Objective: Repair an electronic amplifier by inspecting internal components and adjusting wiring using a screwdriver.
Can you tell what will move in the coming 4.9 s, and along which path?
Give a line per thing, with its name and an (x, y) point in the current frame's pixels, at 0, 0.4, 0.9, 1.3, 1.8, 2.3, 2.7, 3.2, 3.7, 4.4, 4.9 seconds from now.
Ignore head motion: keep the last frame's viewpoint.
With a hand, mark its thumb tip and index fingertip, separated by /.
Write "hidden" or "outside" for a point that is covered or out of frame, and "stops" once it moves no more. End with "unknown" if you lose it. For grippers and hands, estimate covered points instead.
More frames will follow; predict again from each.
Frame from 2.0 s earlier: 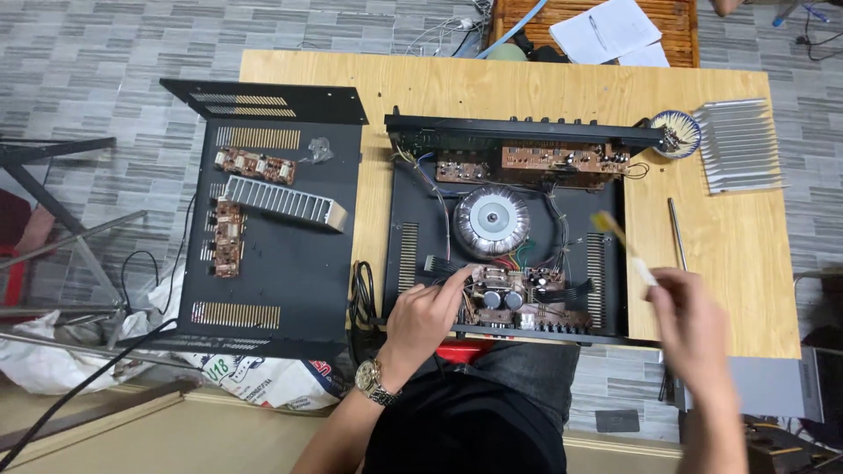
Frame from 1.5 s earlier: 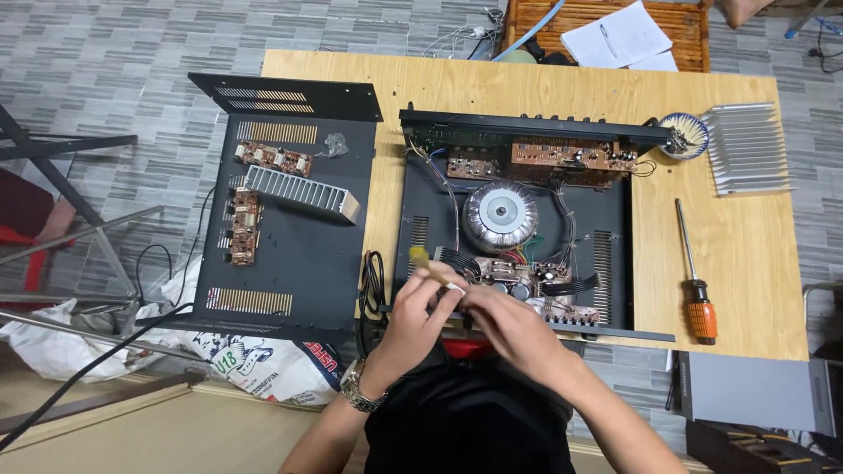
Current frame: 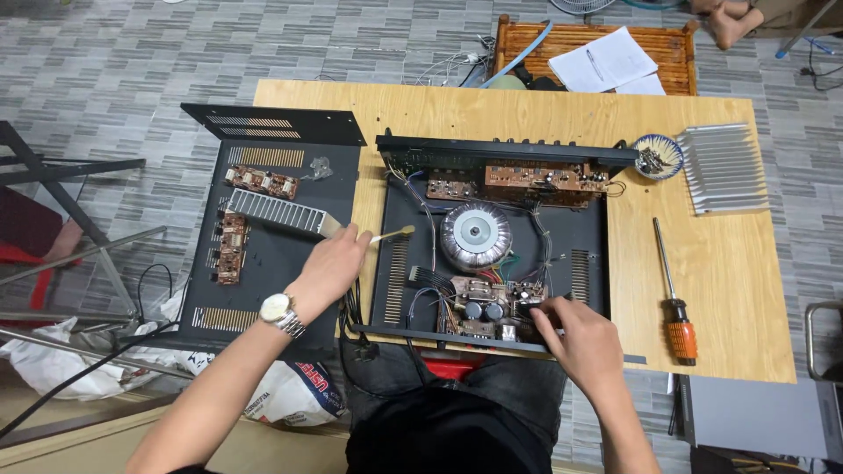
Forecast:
white-handled brush with yellow head: (379, 237) (385, 235) (406, 212) (406, 195) (406, 194) (416, 194) (421, 194) (406, 206) (423, 204) (424, 207) (430, 208)
left hand: (351, 253)/(366, 236) (364, 251)/(377, 235) (384, 225)/(394, 209) (391, 208)/(398, 189) (386, 214)/(395, 193) (398, 210)/(406, 194) (403, 210)/(409, 200) (381, 225)/(392, 221) (409, 220)/(414, 209) (403, 227)/(412, 218) (414, 222)/(417, 226)
right hand: (535, 312)/(544, 312) (481, 239)/(522, 138) (542, 305)/(539, 284) (544, 310)/(545, 294) (545, 308)/(545, 294) (545, 306)/(546, 291) stops

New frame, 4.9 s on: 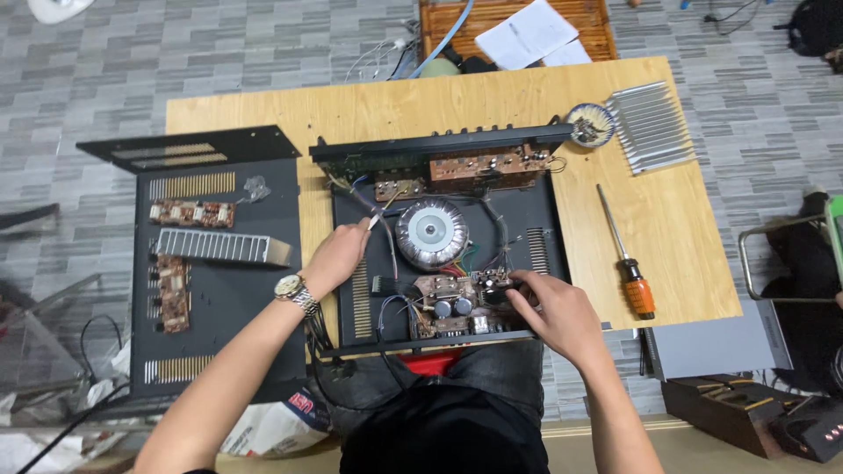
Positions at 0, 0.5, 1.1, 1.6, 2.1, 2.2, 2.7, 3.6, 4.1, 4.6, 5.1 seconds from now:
white-handled brush with yellow head: (379, 215) (342, 236) (441, 243) (533, 272) (535, 294) (529, 291) (535, 290) (540, 252) (539, 256) (532, 263) (530, 263)
left hand: (365, 232)/(369, 235) (313, 257)/(318, 252) (399, 256)/(404, 279) (413, 256)/(421, 252) (373, 207)/(379, 202) (378, 203)/(384, 201) (396, 192)/(395, 196) (389, 195)/(387, 200) (394, 196)/(391, 199) (393, 197)/(388, 203) (401, 191)/(398, 196)
right hand: (512, 292)/(510, 276) (509, 297)/(510, 280) (511, 293)/(502, 277) (536, 271)/(522, 259) (515, 281)/(501, 274) (517, 281)/(503, 276) (523, 275)/(506, 268) (544, 251)/(529, 246) (543, 258)/(525, 249) (538, 264)/(520, 254) (534, 263)/(516, 254)

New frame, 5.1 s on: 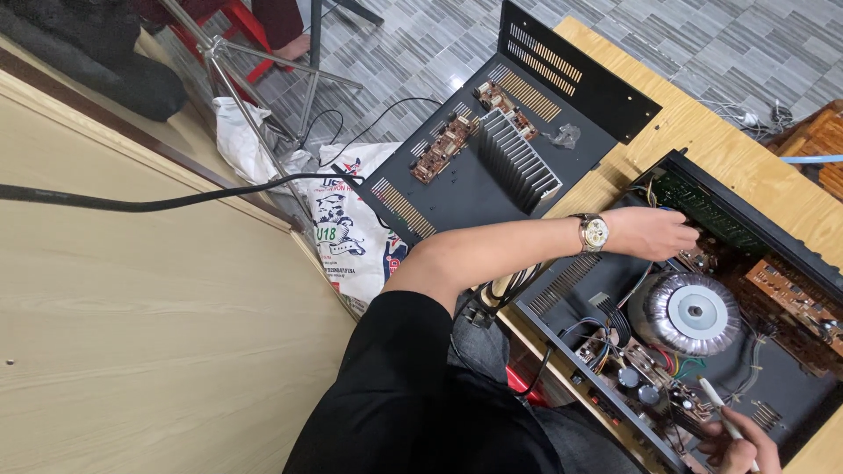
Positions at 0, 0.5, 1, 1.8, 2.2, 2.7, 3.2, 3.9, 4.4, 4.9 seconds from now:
white-handled brush with yellow head: (735, 432) (754, 470) (750, 469) (736, 463) (727, 448) (731, 448) (734, 448) (732, 453) (727, 423) (725, 405)
left hand: (674, 250)/(663, 249) (671, 250)/(666, 250) (650, 246)/(659, 243) (659, 222)/(647, 221) (660, 219)/(653, 220) (658, 218)/(648, 215) (662, 228)/(658, 221) (658, 221)/(648, 221) (663, 222)/(655, 218) (674, 208)/(662, 211)

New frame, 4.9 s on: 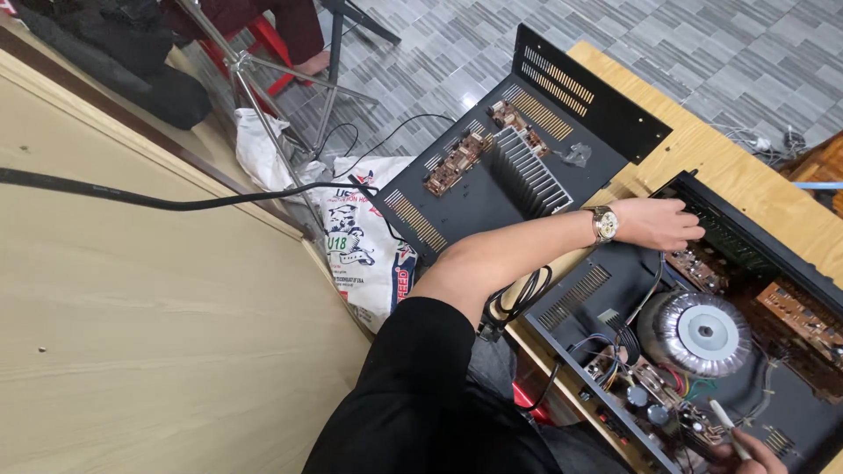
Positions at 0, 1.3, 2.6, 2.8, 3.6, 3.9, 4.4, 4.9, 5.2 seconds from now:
white-handled brush with yellow head: (735, 441) (708, 294) (684, 258) (686, 264) (684, 263) (686, 316) (669, 341) (700, 347) (697, 343)
left hand: (681, 236)/(669, 238) (666, 291)/(651, 274) (659, 254)/(651, 251) (662, 257)/(656, 259) (643, 259)/(645, 253) (653, 314)/(641, 307) (630, 353)/(632, 342) (644, 357)/(663, 325) (640, 353)/(647, 327)

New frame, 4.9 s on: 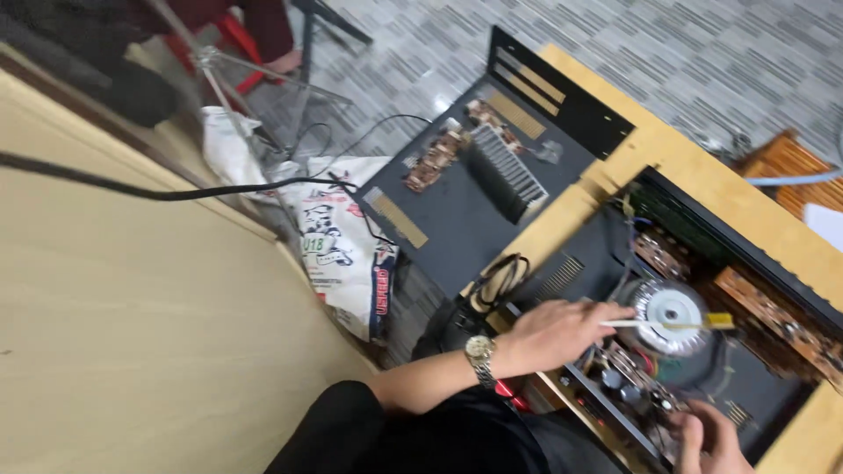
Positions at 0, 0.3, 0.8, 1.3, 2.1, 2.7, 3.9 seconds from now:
white-handled brush with yellow head: (661, 324) (659, 320) (644, 320) (640, 321) (658, 359) (668, 382) (670, 374)
left hand: (613, 335)/(629, 306) (609, 332)/(615, 308) (605, 332)/(613, 316) (598, 331)/(594, 319) (584, 350)/(636, 343) (603, 370)/(658, 366) (607, 365)/(658, 347)
right hand: (695, 415)/(693, 402) (685, 408)/(687, 397) (671, 416)/(678, 402) (670, 414)/(678, 403) (644, 399)/(669, 372) (619, 384)/(628, 355) (602, 385)/(632, 348)

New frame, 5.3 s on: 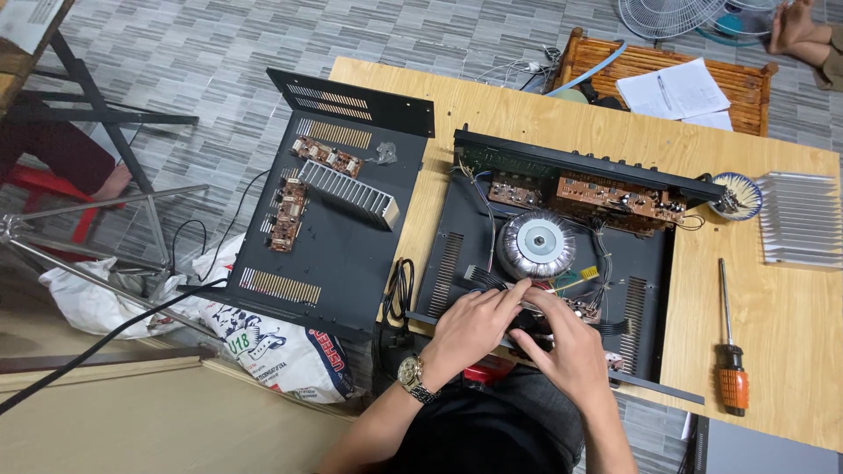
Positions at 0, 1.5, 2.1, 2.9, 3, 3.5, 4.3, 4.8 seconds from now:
white-handled brush with yellow head: (556, 290) (557, 275) stops
left hand: (515, 311)/(527, 278) (522, 315)/(519, 303) (520, 312)/(518, 302) (510, 308)/(515, 303) (512, 308)/(515, 305) (521, 317)/(520, 307) (523, 320)/(509, 314) (527, 320)/(508, 317)

